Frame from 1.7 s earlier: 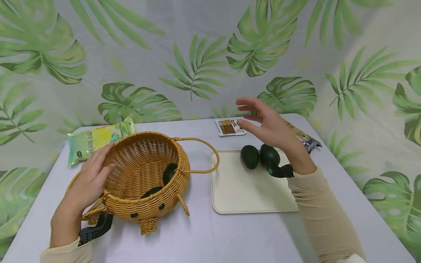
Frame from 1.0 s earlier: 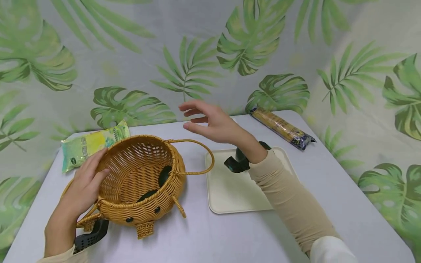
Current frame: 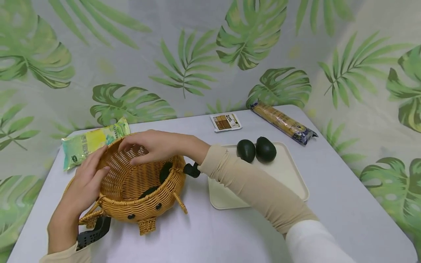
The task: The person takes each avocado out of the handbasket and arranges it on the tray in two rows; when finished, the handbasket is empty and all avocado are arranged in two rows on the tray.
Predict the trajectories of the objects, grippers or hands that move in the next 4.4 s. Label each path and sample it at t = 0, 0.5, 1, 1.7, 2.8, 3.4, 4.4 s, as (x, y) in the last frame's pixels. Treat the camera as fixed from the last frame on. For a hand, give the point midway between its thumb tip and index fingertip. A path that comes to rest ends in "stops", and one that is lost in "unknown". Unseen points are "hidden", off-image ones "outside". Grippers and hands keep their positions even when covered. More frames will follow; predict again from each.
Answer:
large dark green avocado: (149, 193) (149, 193) (149, 193) (147, 194) (141, 196) (136, 197) (137, 194)
right hand: (129, 157) (134, 176) (143, 192) (149, 197) (139, 203) (130, 198) (136, 198)

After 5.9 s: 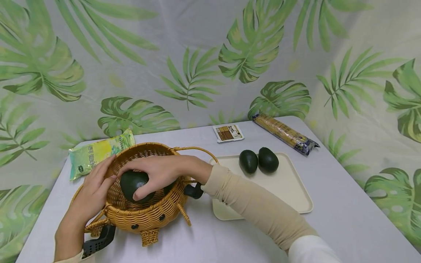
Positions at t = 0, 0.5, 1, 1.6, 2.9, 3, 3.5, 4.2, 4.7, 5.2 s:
large dark green avocado: (136, 186) (141, 185) (150, 184) (158, 185) (187, 185) (192, 184) (210, 187) (230, 188) (234, 194) (240, 194)
right hand: (129, 185) (135, 185) (144, 184) (150, 185) (182, 185) (185, 184) (204, 186) (226, 186) (232, 189) (238, 189)

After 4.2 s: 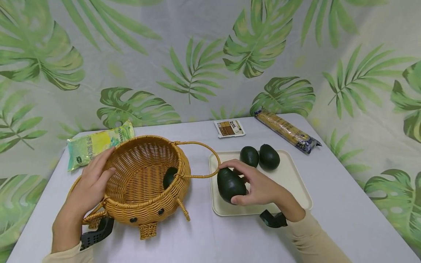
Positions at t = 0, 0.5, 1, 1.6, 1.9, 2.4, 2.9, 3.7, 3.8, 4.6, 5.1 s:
large dark green avocado: (231, 186) (235, 191) (241, 191) (252, 190) (256, 190) (260, 190) (258, 190) (256, 195) stops
right hand: (227, 183) (232, 186) (238, 186) (249, 187) (252, 186) (253, 186) (254, 185) (257, 180) (257, 179) (256, 161) (243, 152)

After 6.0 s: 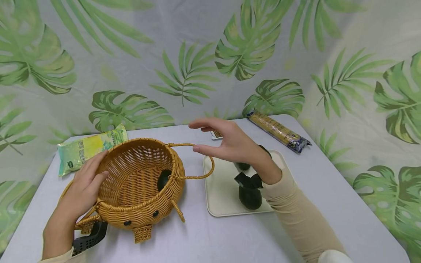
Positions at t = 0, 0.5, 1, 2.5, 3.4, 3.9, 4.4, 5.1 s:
dark green avocado: (164, 180) (164, 180) (164, 180) (164, 180) (164, 180) (164, 180) (165, 180) (154, 189)
right hand: (196, 138) (169, 133) (145, 138) (134, 176) (149, 186) (157, 188) (163, 190) (160, 198)

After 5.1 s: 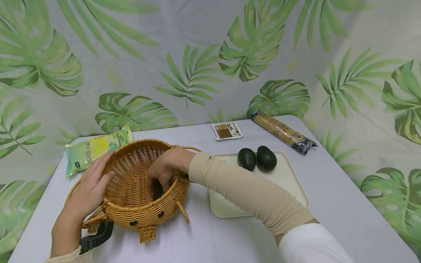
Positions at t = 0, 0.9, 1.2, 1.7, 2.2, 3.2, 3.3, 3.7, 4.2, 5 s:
dark green avocado: (159, 190) (159, 194) (155, 193) (155, 193) (151, 197) (133, 177) (133, 174) (143, 165) (147, 162) (168, 155)
right hand: (164, 198) (152, 202) (157, 204) (158, 204) (153, 201) (136, 175) (137, 172) (146, 163) (151, 160) (175, 153)

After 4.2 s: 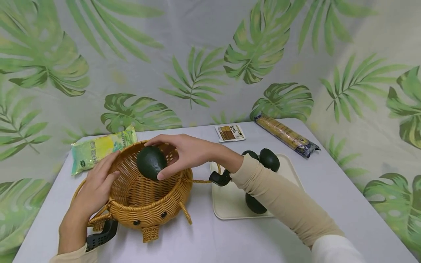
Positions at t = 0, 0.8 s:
dark green avocado: (152, 163) (173, 157)
right hand: (156, 161) (180, 155)

